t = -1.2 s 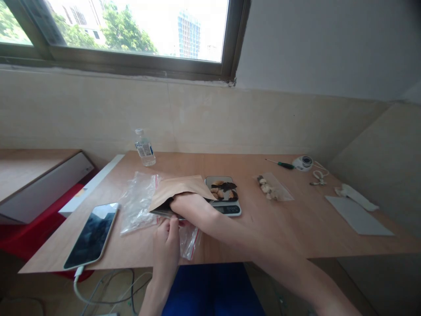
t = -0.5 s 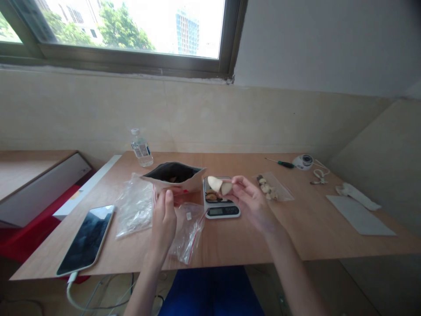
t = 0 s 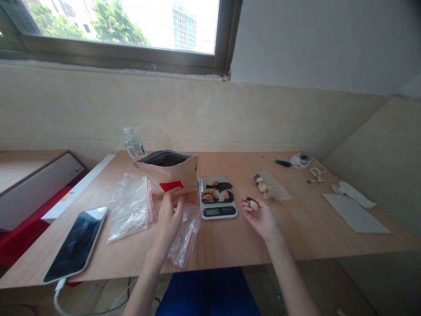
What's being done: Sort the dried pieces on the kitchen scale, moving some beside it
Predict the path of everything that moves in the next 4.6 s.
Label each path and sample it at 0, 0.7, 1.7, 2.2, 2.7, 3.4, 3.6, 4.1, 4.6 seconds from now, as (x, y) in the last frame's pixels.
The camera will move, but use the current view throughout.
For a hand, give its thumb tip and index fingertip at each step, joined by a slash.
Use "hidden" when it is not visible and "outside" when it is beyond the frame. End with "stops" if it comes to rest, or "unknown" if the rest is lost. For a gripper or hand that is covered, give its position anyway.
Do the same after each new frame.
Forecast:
small clear zip bag: (185, 233) (180, 227) (178, 227) (180, 229) (187, 230) (179, 231) (182, 236) stops
long dark dried piece: (224, 186) (223, 186) (232, 188) (241, 190) stops
cream-colored dried piece: (253, 205) (238, 193) (221, 184) (222, 184) (222, 184) (222, 184) (222, 184) (220, 187) (220, 187)
left hand: (181, 197)/(181, 189) (186, 229)/(191, 225) (192, 233)/(194, 228) (181, 232)/(184, 230) (181, 231)/(181, 226) (161, 229)/(163, 223) (165, 231)/(166, 226) (168, 234)/(169, 228) (169, 234)/(169, 229)
right hand: (249, 199)/(252, 196) (228, 184)/(230, 185) (222, 175)/(222, 174) (242, 197)/(237, 196) (204, 229)/(199, 222) (219, 210)/(210, 210) (226, 182)/(220, 178) (230, 186)/(225, 180) (229, 197)/(227, 192)

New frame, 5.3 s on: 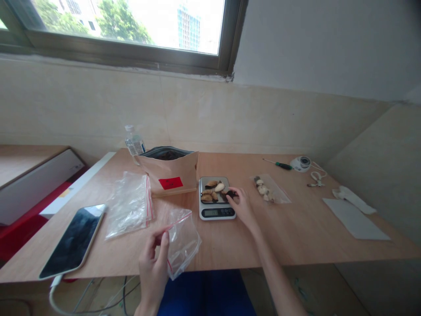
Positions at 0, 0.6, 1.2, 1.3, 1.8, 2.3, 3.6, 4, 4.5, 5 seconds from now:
long dark dried piece: (241, 192) (241, 192) (238, 192) (239, 193) (226, 192) (224, 196) stops
cream-colored dried piece: (220, 187) (220, 187) (220, 187) (220, 187) (220, 187) (220, 187) (220, 187) (220, 187) (213, 183) (243, 186)
curved dark dried piece with pale inside: (230, 194) (242, 201) hidden hidden hidden (253, 207) stops
tan-brown dried piece: (211, 184) (211, 184) (211, 184) (211, 184) (211, 184) (211, 184) (238, 195) (240, 196) (241, 197) (242, 199)
left hand: (168, 235)/(168, 230) (163, 235)/(163, 231) (160, 236)/(162, 231) (159, 236)/(160, 231) (164, 235)/(165, 230) (165, 234)/(166, 229) (169, 233)/(168, 231) stops
right hand: (229, 195)/(228, 190) (247, 199)/(242, 197) (241, 195)/(239, 190) (242, 194)/(240, 192) (233, 192)/(229, 190) (221, 182)/(216, 180) (242, 193)/(238, 189) (235, 188)/(229, 185) (218, 184)/(212, 181) (244, 187)/(246, 186)

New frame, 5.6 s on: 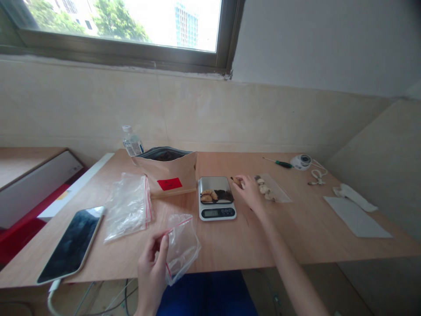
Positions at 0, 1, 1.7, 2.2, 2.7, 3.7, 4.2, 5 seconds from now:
cream-colored dried piece: hidden (243, 187) hidden hidden hidden (214, 186) stops
curved dark dried piece with pale inside: (253, 207) (253, 207) (253, 207) (253, 207) (253, 207) (248, 207) (226, 187) (225, 188)
tan-brown dried piece: (236, 182) (221, 169) (221, 169) (223, 169) (229, 175) (243, 190) stops
right hand: (235, 183)/(234, 180) (243, 188)/(240, 185) (229, 168)/(225, 168) (223, 172)/(224, 171) unknown

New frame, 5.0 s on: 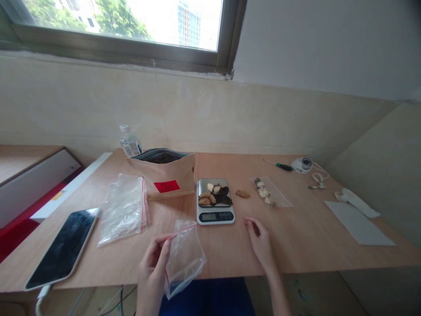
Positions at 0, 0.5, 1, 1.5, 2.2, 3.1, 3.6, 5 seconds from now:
small clear zip bag: (184, 257) (187, 253) (183, 256) (182, 252) (176, 254) (185, 254) (184, 257) (188, 257)
curved dark dried piece with pale inside: (224, 190) (224, 190) (224, 191) (247, 205) stops
tan-brown dried piece: (243, 194) (243, 194) (242, 194) (242, 193) (226, 189) stops
left hand: (172, 242)/(173, 239) (174, 239)/(174, 236) (171, 241)/(170, 238) (171, 237)/(170, 235) (163, 239)/(164, 238) (173, 238)/(174, 236) (172, 241)/(173, 238) (174, 241)/(176, 238)
right hand: (249, 220)/(244, 220) (249, 221)/(243, 221) (228, 189)/(226, 185) (250, 198)/(246, 193) (233, 183)/(231, 181) (252, 209)/(251, 202) (254, 210)/(252, 203) unknown

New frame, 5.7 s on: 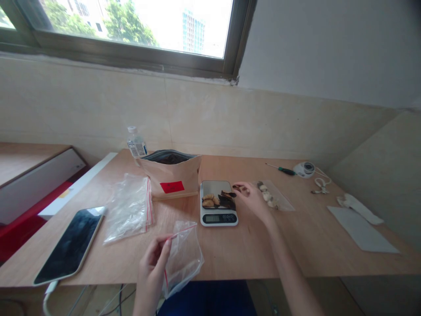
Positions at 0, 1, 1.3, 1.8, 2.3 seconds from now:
small clear zip bag: (183, 257) (187, 256) (191, 258) (197, 256) (168, 226)
curved dark dried piece with pale inside: (236, 187) (214, 190) stops
left hand: (171, 243)/(173, 240) (177, 240)/(178, 240) (181, 240)/(181, 240) (188, 241)/(188, 241) (170, 220)/(162, 208)
right hand: (235, 190)/(234, 187) (255, 219)/(249, 214) (256, 220)/(250, 215) (204, 260)/(203, 237) (231, 237)/(224, 230)

